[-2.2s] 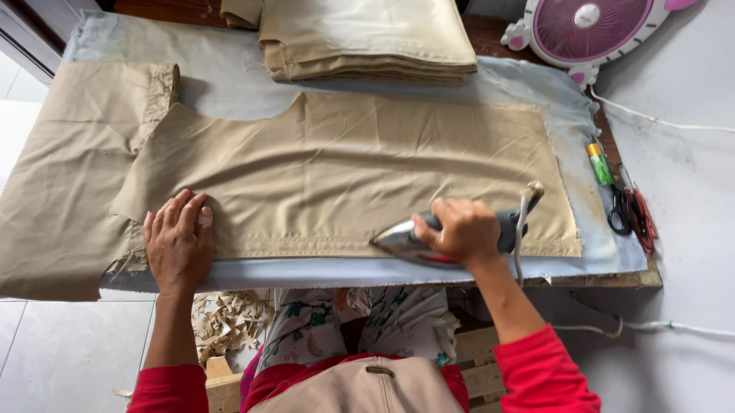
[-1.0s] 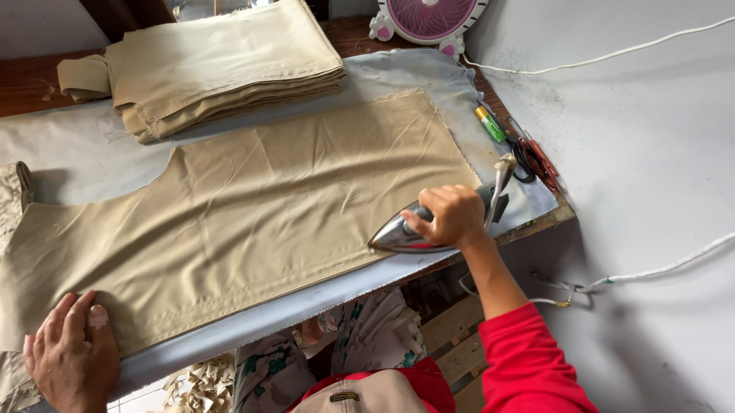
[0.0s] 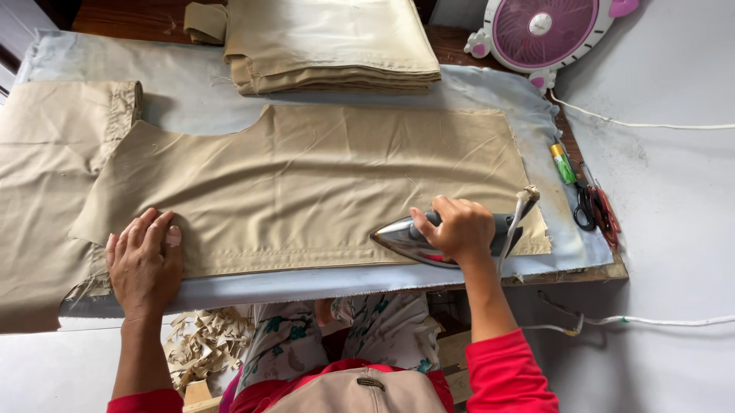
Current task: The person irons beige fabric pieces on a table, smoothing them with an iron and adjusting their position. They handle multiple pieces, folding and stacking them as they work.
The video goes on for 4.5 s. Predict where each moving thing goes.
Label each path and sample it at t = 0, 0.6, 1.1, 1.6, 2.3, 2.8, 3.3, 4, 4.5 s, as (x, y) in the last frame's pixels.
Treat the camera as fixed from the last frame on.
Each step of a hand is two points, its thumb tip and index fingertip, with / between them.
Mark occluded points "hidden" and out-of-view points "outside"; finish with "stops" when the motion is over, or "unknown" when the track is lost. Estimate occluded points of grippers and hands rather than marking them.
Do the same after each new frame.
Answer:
grey electric iron: (446, 235) (391, 238) (367, 238) (440, 244) (492, 259) (524, 224) (349, 265) (243, 264) (204, 261)
left hand: (175, 237)/(172, 221) (177, 237)/(172, 222) (177, 237)/(172, 222) (174, 239)/(171, 221) (245, 308)/(230, 277) (239, 301)/(242, 283) (130, 259)/(92, 274) (138, 250)/(112, 230) (74, 237)/(66, 224)
right hand: (416, 217)/(443, 226) (358, 218)/(391, 229) (327, 217)/(359, 224) (413, 227)/(433, 235) (473, 252)/(496, 262) (510, 189)/(532, 206) (318, 271)/(338, 245) (201, 270)/(232, 231) (154, 268)/(189, 228)

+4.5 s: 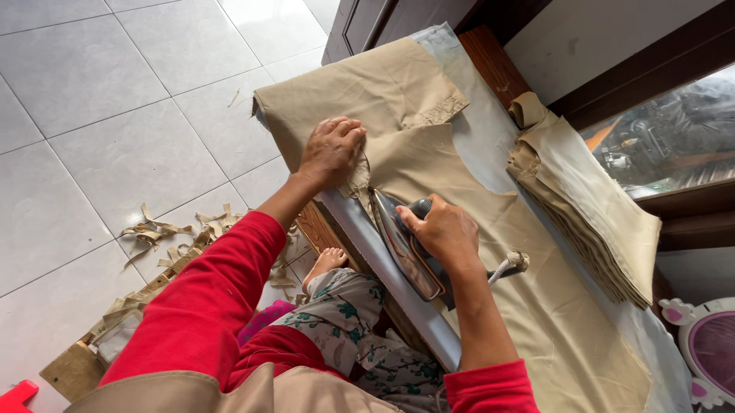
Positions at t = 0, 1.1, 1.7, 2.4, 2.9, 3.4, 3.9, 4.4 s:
grey electric iron: (418, 247) (420, 260) (420, 251) (496, 336) (524, 368) outside outside outside
left hand: (364, 146)/(369, 136) (364, 150)/(371, 140) (369, 148)/(373, 140) (363, 149)/(372, 138) (412, 224)/(419, 226) (447, 333)/(467, 318) (445, 328)/(463, 319) (400, 304)/(399, 277)
right hand: (398, 220)/(427, 217) (400, 239)/(432, 234) (393, 231)/(424, 231) (479, 309)/(498, 318) (509, 342)/(521, 352) outside outside outside

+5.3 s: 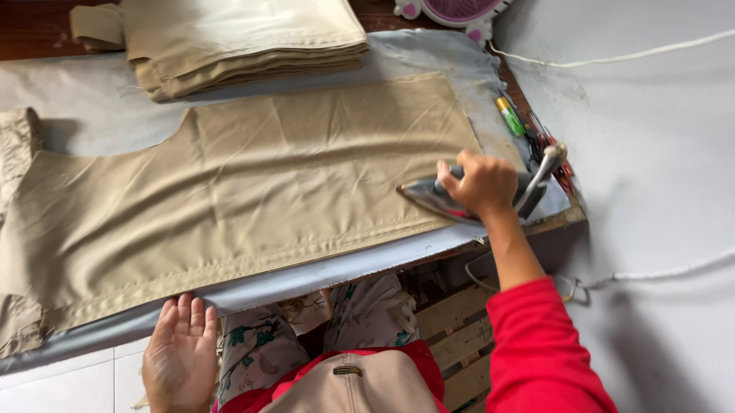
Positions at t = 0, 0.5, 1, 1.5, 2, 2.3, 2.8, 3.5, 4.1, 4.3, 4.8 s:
grey electric iron: (469, 193) (448, 212) (493, 166) (494, 161) (393, 229) (318, 213) (262, 252) (171, 295) (195, 288) (267, 269) (325, 218)
beige fabric garment panel: (253, 193) (253, 193) (253, 193) (253, 193) (266, 194) (262, 199) (250, 208) (257, 193) stops
left hand: (175, 318)/(171, 308) (209, 313)/(228, 298) (272, 280)/(289, 271) (279, 265)/(286, 265) (147, 279)/(152, 289) (68, 283)/(60, 284) (56, 295)/(56, 293) (43, 315)/(52, 305) (53, 319)/(47, 309) (152, 284)/(150, 274) (192, 276)/(188, 266)
right hand: (444, 172)/(466, 181) (424, 190)/(444, 197) (486, 118)/(507, 135) (480, 118)/(508, 125) (365, 223)/(389, 212) (278, 217)/(307, 191) (223, 265)/(249, 226) (115, 314)/(149, 272) (143, 321)/(171, 286) (223, 290)/(249, 256) (282, 224)/(308, 199)

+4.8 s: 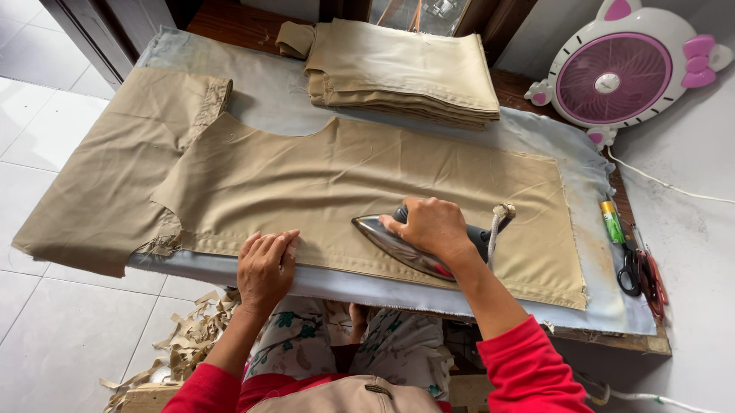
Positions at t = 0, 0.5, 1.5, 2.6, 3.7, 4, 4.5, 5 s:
grey electric iron: (420, 244) (419, 271) (246, 259) (224, 249) (296, 268) (273, 261) (262, 245) (265, 236)
left hand: (296, 248)/(297, 238) (291, 253)/(292, 244) (178, 208)/(186, 200) (150, 197)/(174, 194) (191, 209)/(186, 201) (186, 209)/(185, 201) (178, 209)/(184, 200) (174, 206)/(183, 200)
right hand: (384, 234)/(410, 222) (391, 261)/(416, 258) (210, 241)/(253, 222) (191, 233)/(237, 217) (264, 252)/(301, 239) (241, 247)/(281, 234) (228, 229)/(268, 219) (217, 229)/(253, 224)

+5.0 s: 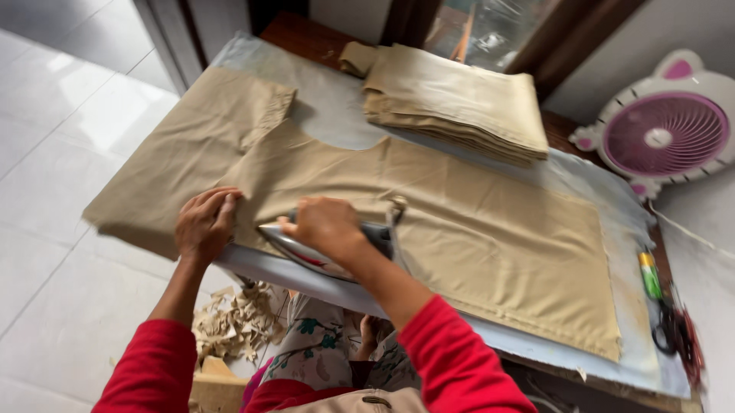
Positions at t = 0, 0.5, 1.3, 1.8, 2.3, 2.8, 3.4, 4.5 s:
grey electric iron: (324, 245) (464, 273) (508, 305) (544, 295) (613, 333) (684, 314) (660, 322) (660, 322)
beige fabric garment panel: (413, 224) (413, 224) (413, 224) (413, 224) (413, 224) (413, 224) (407, 225) (383, 251)
left hand: (234, 203)/(242, 198) (232, 203)/(242, 198) (361, 312)/(353, 278) (317, 289)/(315, 278) (352, 290)/(357, 286) (392, 297)/(395, 296) (405, 314)/(411, 312) (357, 304)/(363, 295)
right hand: (278, 231)/(307, 231) (401, 254)/(422, 257) (457, 283)/(484, 291) (504, 256)/(525, 272) (585, 289)/(598, 316) (662, 264)/(687, 273) (511, 330)/(499, 308) (478, 270)/(467, 270)

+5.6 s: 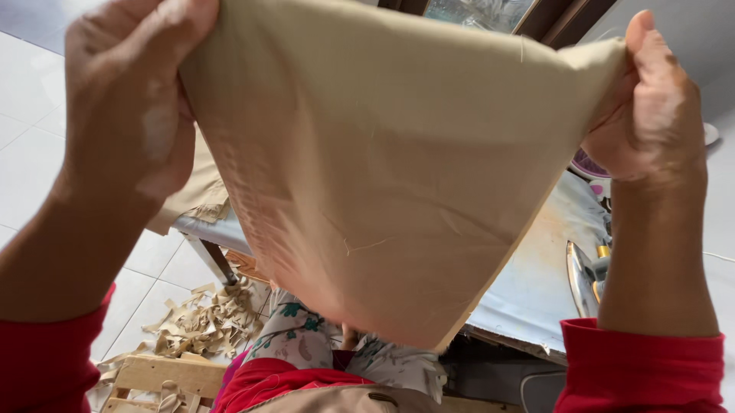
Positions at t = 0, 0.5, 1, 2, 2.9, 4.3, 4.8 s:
beige fabric garment panel: (396, 161) (432, 149) (307, 19) (392, 221) (401, 251) (395, 219) (395, 219)
left hand: (210, 12)/(218, 19) outside (213, 99)/(221, 91) (316, 228)/(295, 220) (327, 200)/(321, 191) (379, 297)/(381, 264) (326, 276)/(323, 259)
right hand: (625, 37)/(604, 69) (621, 106)/(623, 44) outside (477, 287)/(482, 289) (489, 243)/(492, 241) (537, 280)/(557, 269) (588, 276)/(604, 284)

